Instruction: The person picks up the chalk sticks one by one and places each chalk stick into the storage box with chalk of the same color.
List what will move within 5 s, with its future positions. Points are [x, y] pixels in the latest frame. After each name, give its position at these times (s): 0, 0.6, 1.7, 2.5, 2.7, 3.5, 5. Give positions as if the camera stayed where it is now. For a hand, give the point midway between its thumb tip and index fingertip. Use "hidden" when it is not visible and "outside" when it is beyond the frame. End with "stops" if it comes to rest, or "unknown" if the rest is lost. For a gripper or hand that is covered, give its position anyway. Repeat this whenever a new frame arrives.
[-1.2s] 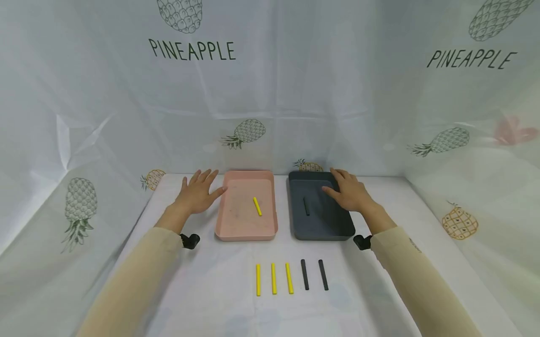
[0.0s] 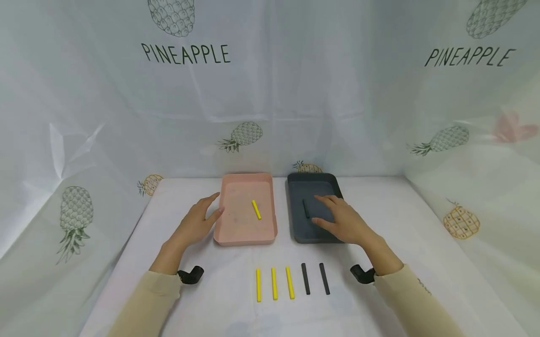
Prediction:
left hand: [219, 201] [220, 212] [221, 216] stops
right hand: [317, 211] [303, 229] [278, 252] [264, 276] [262, 278] [258, 287] [257, 282]

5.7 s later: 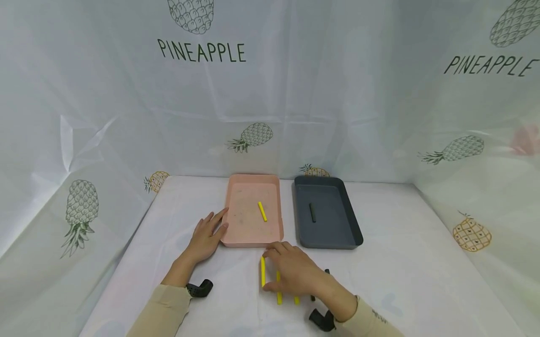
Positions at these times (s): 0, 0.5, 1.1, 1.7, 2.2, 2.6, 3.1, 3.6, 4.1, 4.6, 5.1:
yellow chalk stick: [263, 273] [264, 267] [263, 257] [262, 249] [260, 241] [258, 236] [257, 231] [258, 226] [257, 222] [257, 217] [256, 214]
right hand: [263, 277] [264, 271] [263, 261] [262, 253] [260, 245] [259, 241] [258, 234] [259, 230] [258, 225] [257, 220] [256, 216]

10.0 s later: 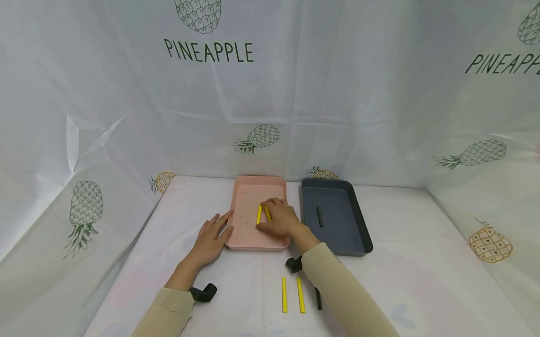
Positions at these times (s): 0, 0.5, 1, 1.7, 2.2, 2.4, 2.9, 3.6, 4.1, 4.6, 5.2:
right hand: [259, 217] [259, 215] [261, 216] [267, 215] [270, 217] [271, 219] [275, 226] [277, 239] [279, 244] [283, 247] [284, 250]

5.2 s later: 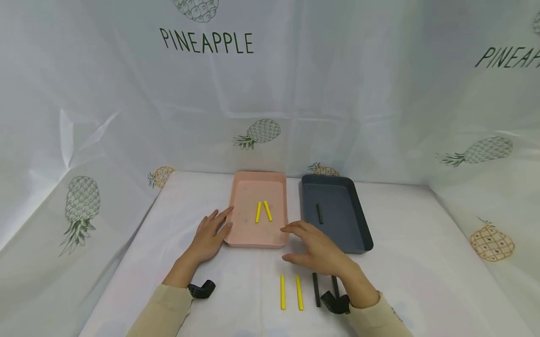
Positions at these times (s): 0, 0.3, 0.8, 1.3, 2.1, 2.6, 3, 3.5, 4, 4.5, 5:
yellow chalk stick: [283, 292] [283, 292] [283, 292] [283, 292] [283, 292] [283, 292] [283, 292] [283, 291] [282, 291] [282, 288] [279, 279]
right hand: [283, 248] [285, 250] [288, 261] [288, 274] [286, 284] [284, 290] [284, 291] [283, 295] [283, 299] [283, 293] [279, 285]

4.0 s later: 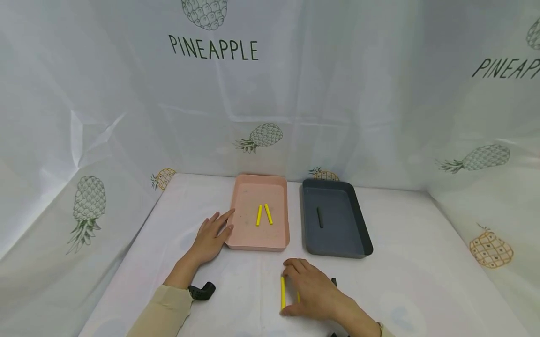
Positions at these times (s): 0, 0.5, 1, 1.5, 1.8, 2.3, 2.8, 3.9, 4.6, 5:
yellow chalk stick: [283, 293] [282, 290] [279, 281] [276, 275] [275, 269] [271, 255] [266, 241] [259, 224] [256, 220] [255, 218]
right hand: [284, 301] [283, 295] [280, 287] [277, 279] [275, 273] [270, 260] [266, 245] [257, 227] [254, 224] [253, 221]

